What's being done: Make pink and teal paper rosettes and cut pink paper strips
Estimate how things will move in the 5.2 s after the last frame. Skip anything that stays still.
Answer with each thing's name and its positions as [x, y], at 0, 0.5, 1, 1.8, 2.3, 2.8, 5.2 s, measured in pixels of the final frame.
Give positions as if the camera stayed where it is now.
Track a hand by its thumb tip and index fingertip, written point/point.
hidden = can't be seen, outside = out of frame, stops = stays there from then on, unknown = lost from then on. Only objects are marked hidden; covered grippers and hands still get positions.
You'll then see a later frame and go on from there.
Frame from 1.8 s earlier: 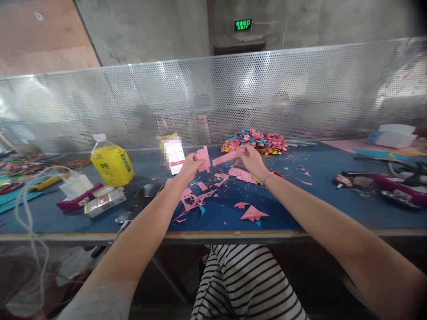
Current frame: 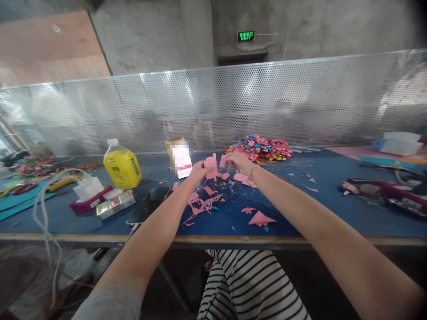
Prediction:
bunch of pink paper strips: [211, 165] [214, 164] [214, 163] [198, 152] [197, 154] [200, 157] hidden
long pink paper strip: [221, 179] [219, 179] [218, 175] [214, 178] [209, 170] [211, 172] hidden
clump of pink paper scraps: [202, 205] [202, 205] [202, 205] [202, 205] [202, 205] [201, 205] [200, 184]
left hand: [216, 168]/[212, 165] [221, 170]/[218, 164] [216, 166]/[213, 164] [200, 153]/[195, 152] [201, 156]/[194, 156] [202, 160]/[197, 157] unknown
right hand: [224, 161]/[224, 160] [219, 165]/[221, 163] [220, 163]/[221, 159] [226, 162]/[227, 162] [209, 189]/[204, 181] [207, 196]/[207, 187] [224, 203]/[218, 191]

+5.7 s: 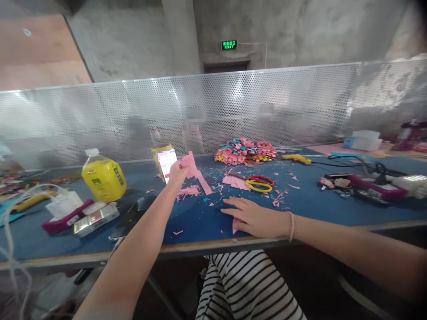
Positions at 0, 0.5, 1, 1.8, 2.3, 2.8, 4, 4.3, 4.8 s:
bunch of pink paper strips: [189, 165] [190, 167] [189, 165] [190, 165] [200, 170] [201, 170] [199, 170] stops
scissors with red and yellow handles: [256, 182] [256, 182] [256, 182] [257, 182] [258, 170] [278, 172] stops
folded pink paper triangle: [237, 225] hidden hidden [240, 200] stops
left hand: [189, 167]/[187, 166] [189, 169]/[187, 169] [189, 167]/[187, 167] [191, 166]/[187, 166] [202, 171]/[198, 170] [202, 172]/[199, 170] [200, 172]/[198, 170] [196, 172]/[195, 171] [196, 173]/[194, 172]
right hand: [233, 225]/[222, 211] [218, 192]/[218, 190] [205, 214]/[213, 210] [253, 180]/[252, 176] [256, 173]/[258, 168] [268, 172]/[269, 170] [241, 170]/[241, 167] [235, 171]/[234, 172] [235, 187]/[232, 181]

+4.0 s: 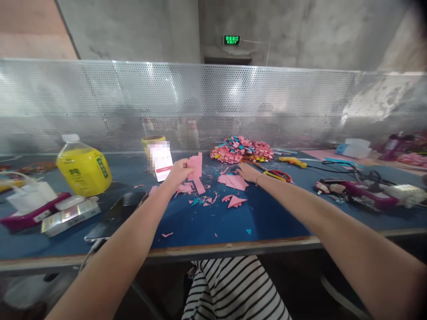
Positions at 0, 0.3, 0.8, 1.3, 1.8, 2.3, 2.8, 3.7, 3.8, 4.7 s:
bunch of pink paper strips: [195, 167] [192, 166] [192, 168] [205, 181] [208, 183] stops
left hand: [195, 169]/[193, 167] [191, 169]/[189, 167] [191, 170]/[188, 169] [205, 181]/[205, 173] [210, 176]/[211, 176] [212, 182]/[224, 178] unknown
right hand: [238, 169]/[237, 167] [232, 170]/[231, 171] [231, 187]/[228, 181] [238, 176]/[232, 173] [232, 171]/[229, 173] [236, 184]/[231, 185] [240, 181]/[234, 185] [238, 179]/[234, 179] stops

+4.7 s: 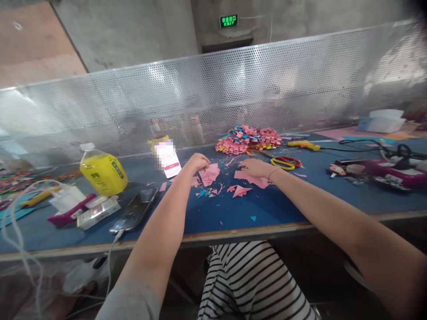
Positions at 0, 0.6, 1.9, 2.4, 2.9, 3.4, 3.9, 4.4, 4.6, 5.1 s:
pink paper square: [244, 175] [244, 175] [244, 175] [244, 175] [253, 177] [253, 167] [237, 156] [235, 161] stops
left hand: [208, 167]/[211, 164] [213, 171]/[215, 169] [212, 173]/[212, 173] [225, 175]/[217, 164] [225, 164]/[224, 158] [226, 175]/[229, 177] [231, 153]/[232, 158] [232, 160]/[228, 152] [232, 157]/[228, 153] [230, 154]/[228, 154]
right hand: [243, 169]/[238, 170] [237, 166]/[235, 165] [246, 156]/[242, 157] [259, 172]/[260, 172] [252, 178]/[251, 170] [252, 161]/[255, 162] [246, 156]/[241, 157] [238, 157]/[236, 151] [240, 158]/[239, 152] [240, 157]/[231, 154]

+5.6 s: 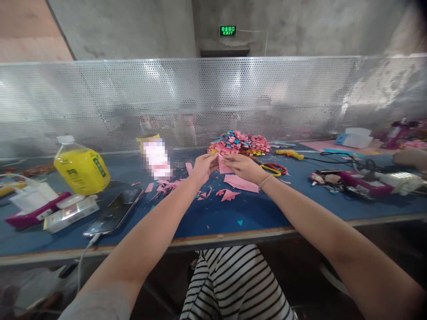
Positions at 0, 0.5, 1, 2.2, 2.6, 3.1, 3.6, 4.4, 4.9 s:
left hand: [221, 154]/[219, 155] [226, 161]/[223, 157] [228, 165]/[226, 162] [225, 164]/[228, 162] [225, 164]/[228, 162] [224, 162]/[226, 160] [222, 162]/[223, 159] [219, 162]/[219, 165] [224, 163]/[222, 166]
right hand: [230, 166]/[220, 166] [228, 163]/[223, 157] [228, 161]/[229, 163] [229, 159]/[231, 160] [230, 157]/[234, 160] [226, 161]/[230, 163] [224, 172]/[227, 167] [225, 168]/[226, 167] [226, 168]/[229, 171]

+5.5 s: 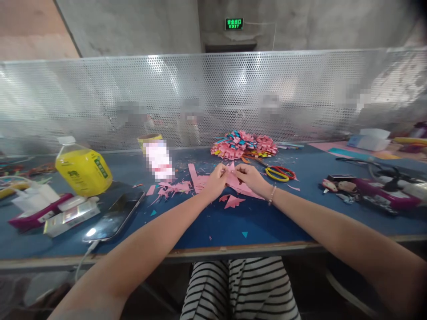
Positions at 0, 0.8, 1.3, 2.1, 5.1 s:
scissors with red and yellow handles: [276, 172] [276, 172] [276, 172] [276, 172] [262, 152]
pink paper square: [231, 175] [240, 185] [226, 176] [229, 172] [224, 163]
left hand: [230, 171]/[228, 174] [236, 177]/[238, 181] [224, 174]/[224, 176] [227, 171]/[225, 172] [225, 169]/[220, 167]
right hand: [232, 171]/[236, 177] [239, 171]/[238, 179] [230, 166]/[233, 176] [234, 169]/[233, 171] [250, 149]/[253, 156]

